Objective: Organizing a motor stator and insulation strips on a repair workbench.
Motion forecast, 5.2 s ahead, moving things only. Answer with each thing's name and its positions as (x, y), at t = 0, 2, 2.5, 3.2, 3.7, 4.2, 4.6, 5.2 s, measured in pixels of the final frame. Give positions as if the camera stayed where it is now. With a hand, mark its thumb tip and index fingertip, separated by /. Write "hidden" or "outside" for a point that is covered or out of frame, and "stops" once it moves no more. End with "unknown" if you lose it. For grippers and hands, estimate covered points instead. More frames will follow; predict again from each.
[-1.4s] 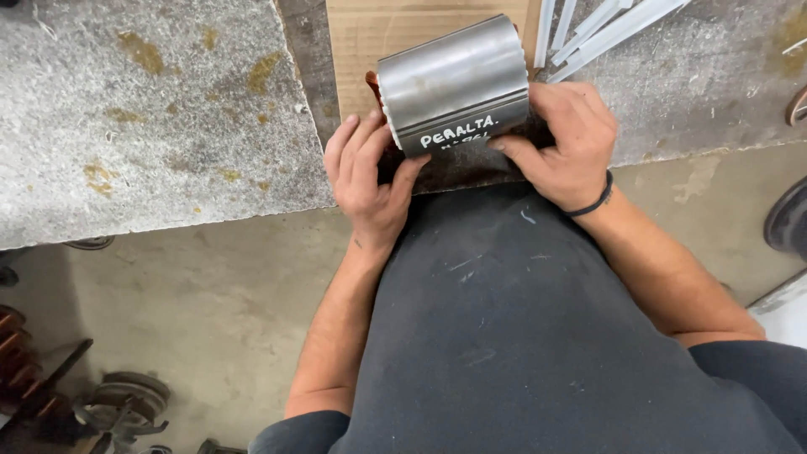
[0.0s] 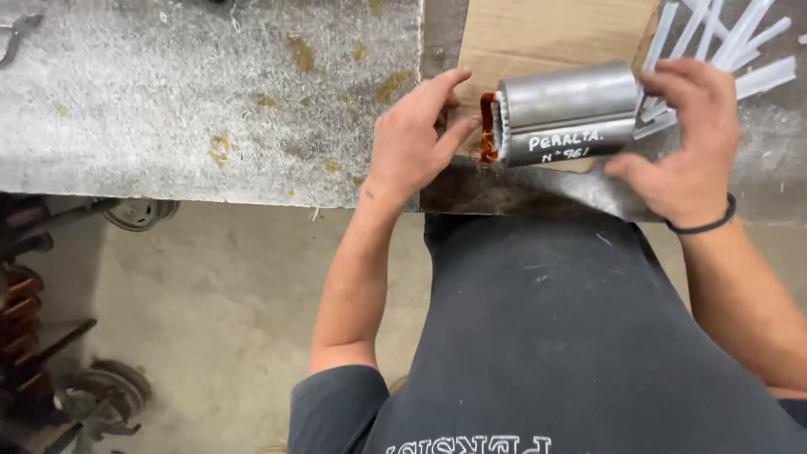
steel motor stator with copper windings: (565, 115) (507, 92) (498, 121) (525, 125) (559, 114) (550, 126) (541, 146) (551, 95)
left hand: (471, 120)/(466, 76) (457, 81)/(475, 45) (462, 96)/(470, 63) (469, 97)/(480, 84) (484, 128)/(486, 82) (478, 132)/(477, 104) (524, 189)/(490, 143) (504, 143)/(486, 131)

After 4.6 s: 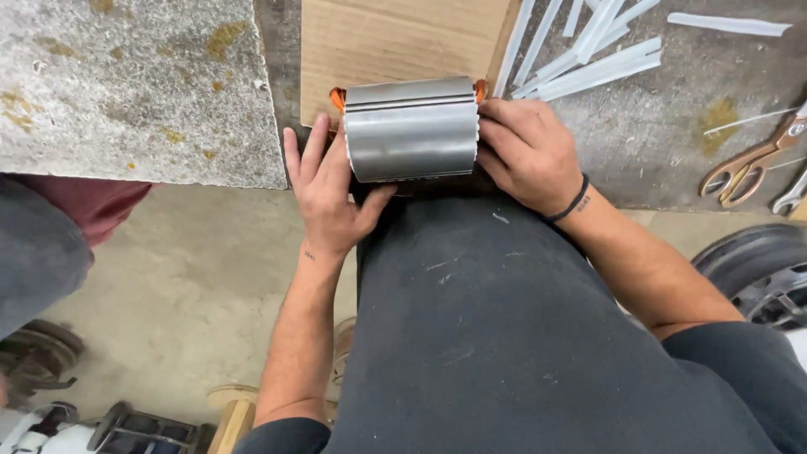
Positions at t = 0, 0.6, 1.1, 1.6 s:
steel motor stator with copper windings: (411, 130) (411, 75) (420, 72) (401, 106)
left hand: (392, 178)/(354, 124) (358, 130)/(341, 113) (359, 131)/(345, 117) (371, 151)/(340, 123)
right hand: (469, 142)/(473, 121) (438, 125)/(490, 114) (449, 112)/(499, 116) (445, 165)/(469, 101)

